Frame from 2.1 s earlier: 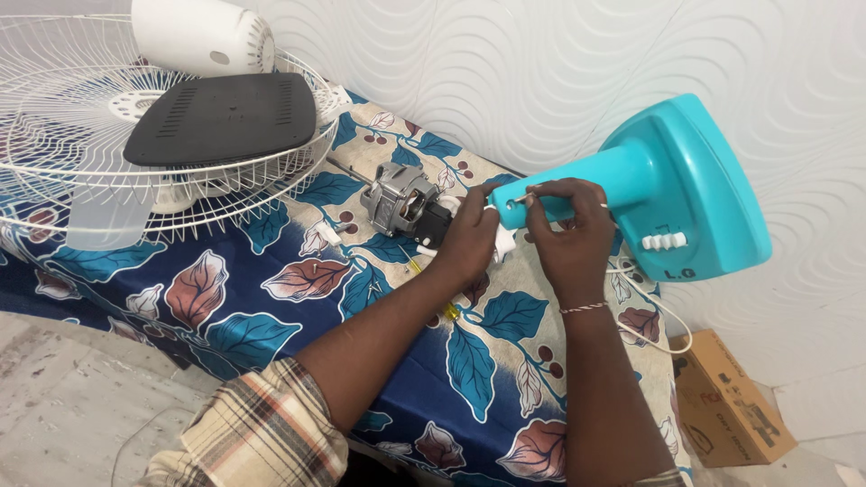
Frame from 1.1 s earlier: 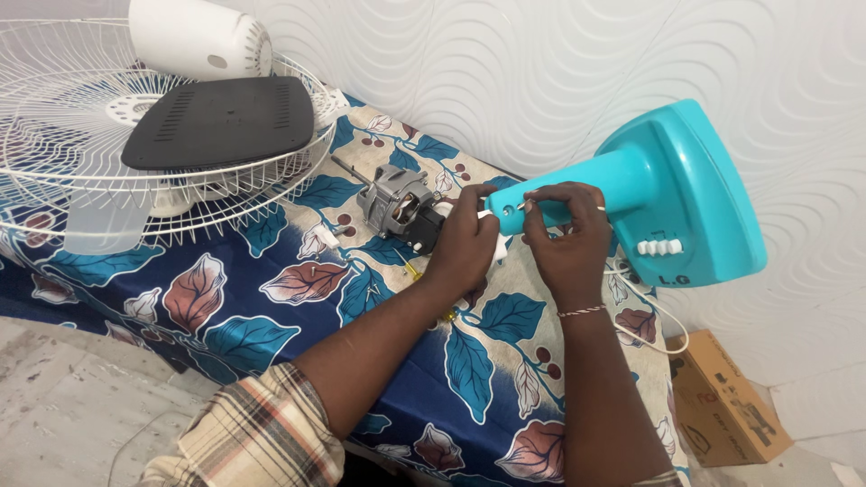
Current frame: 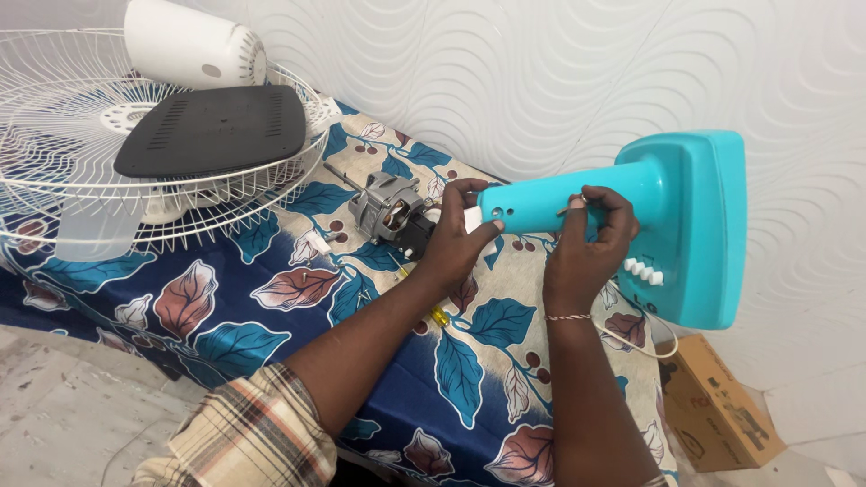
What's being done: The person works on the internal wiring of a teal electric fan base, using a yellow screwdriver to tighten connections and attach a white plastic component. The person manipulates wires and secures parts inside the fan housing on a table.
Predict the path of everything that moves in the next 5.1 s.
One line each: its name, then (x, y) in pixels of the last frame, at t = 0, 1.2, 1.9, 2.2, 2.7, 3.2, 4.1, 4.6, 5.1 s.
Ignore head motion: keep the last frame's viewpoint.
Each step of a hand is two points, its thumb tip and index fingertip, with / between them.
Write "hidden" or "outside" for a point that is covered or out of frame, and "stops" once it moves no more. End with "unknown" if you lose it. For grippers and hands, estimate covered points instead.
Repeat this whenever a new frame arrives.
teal fan base with stand: (643, 216) (644, 216) (637, 203) (646, 214) (660, 224) stops
left hand: (499, 225)/(483, 188) (486, 236)/(481, 194) (482, 237)/(478, 184) (485, 235)/(480, 184) (482, 229)/(479, 191) (489, 230)/(475, 196) (505, 232)/(488, 202) (515, 238)/(479, 205) (525, 243)/(486, 216)
right hand: (576, 202)/(584, 194) (596, 201)/(602, 193) (617, 221)/(599, 217) (624, 201)/(595, 199) (610, 196)/(594, 200) (608, 191)/(583, 201) (617, 193)/(588, 202) (615, 191)/(587, 199) (619, 198)/(606, 196)

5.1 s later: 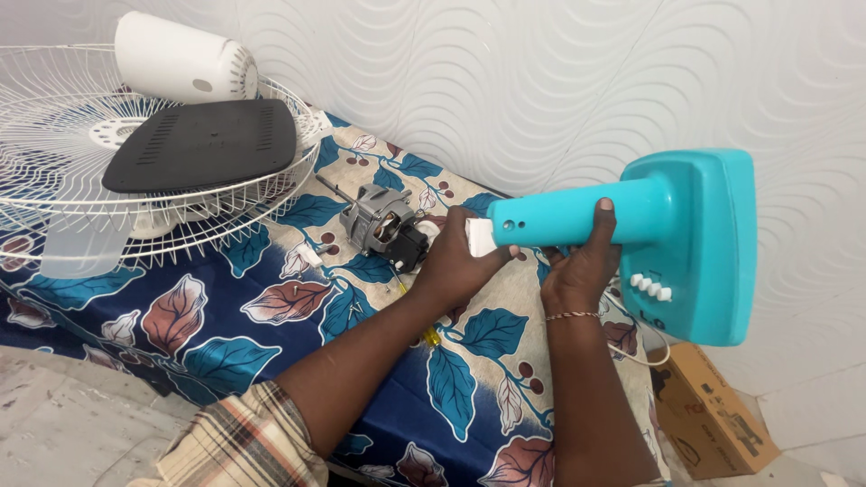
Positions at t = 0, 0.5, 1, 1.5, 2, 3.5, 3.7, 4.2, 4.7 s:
teal fan base with stand: (652, 227) (662, 227) (669, 232) (657, 221) (637, 220) stops
white plastic neck bracket: (480, 237) (480, 235) (487, 232) (478, 228) (463, 224) (462, 215) stops
left hand: (517, 252)/(478, 225) (513, 246)/(474, 227) (516, 248)/(476, 222) (504, 240)/(470, 221) (506, 237)/(465, 214) (490, 216)/(478, 208) (487, 215)/(478, 208) (486, 213)/(479, 207) (476, 208)/(478, 204)
right hand: (609, 206)/(597, 203) (619, 204)/(615, 202) (628, 209)/(617, 206) (613, 201)/(601, 197) (591, 197)/(570, 204) (579, 212)/(590, 185) (521, 211)/(536, 181) (516, 210)/(510, 195) (480, 213)/(483, 202)

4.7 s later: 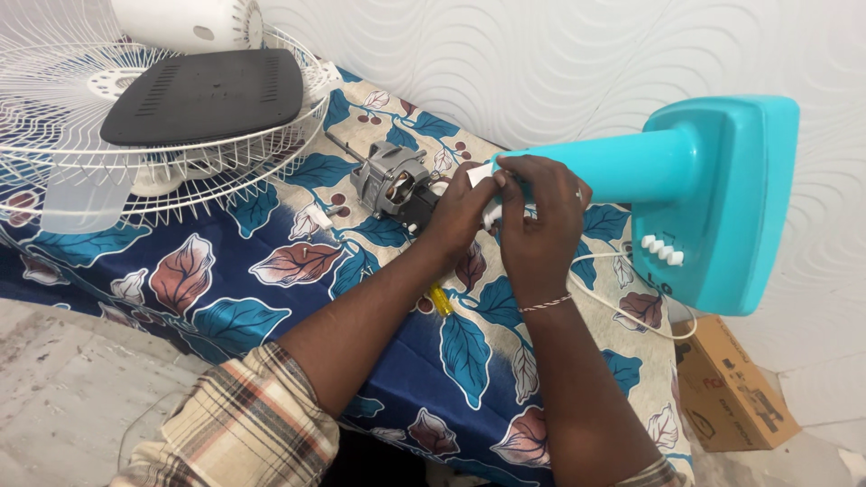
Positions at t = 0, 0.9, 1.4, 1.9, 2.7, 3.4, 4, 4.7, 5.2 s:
teal fan base with stand: (677, 184) (677, 184) (673, 184) (667, 182) (667, 179) (672, 185) (675, 190) (684, 219) (695, 223)
white plastic neck bracket: (480, 179) (483, 179) (481, 179) (479, 178) (482, 177) (480, 178) (480, 184) (479, 196) (491, 205)
left hand: (494, 174)/(496, 171) (491, 178)/(506, 179) (487, 177)/(497, 177) (489, 175)/(492, 174) (488, 175)/(498, 176) (498, 177)/(497, 171) (509, 191)/(494, 172) (506, 210)/(497, 184) (522, 224)/(506, 187)
right hand: (501, 176)/(505, 165) (505, 182)/(520, 181) (508, 184)/(519, 186) (534, 169)/(548, 167) (506, 184)/(512, 185) (515, 187)/(517, 193) (623, 172)/(587, 202) (636, 214)/(608, 231) (617, 262)/(596, 239)

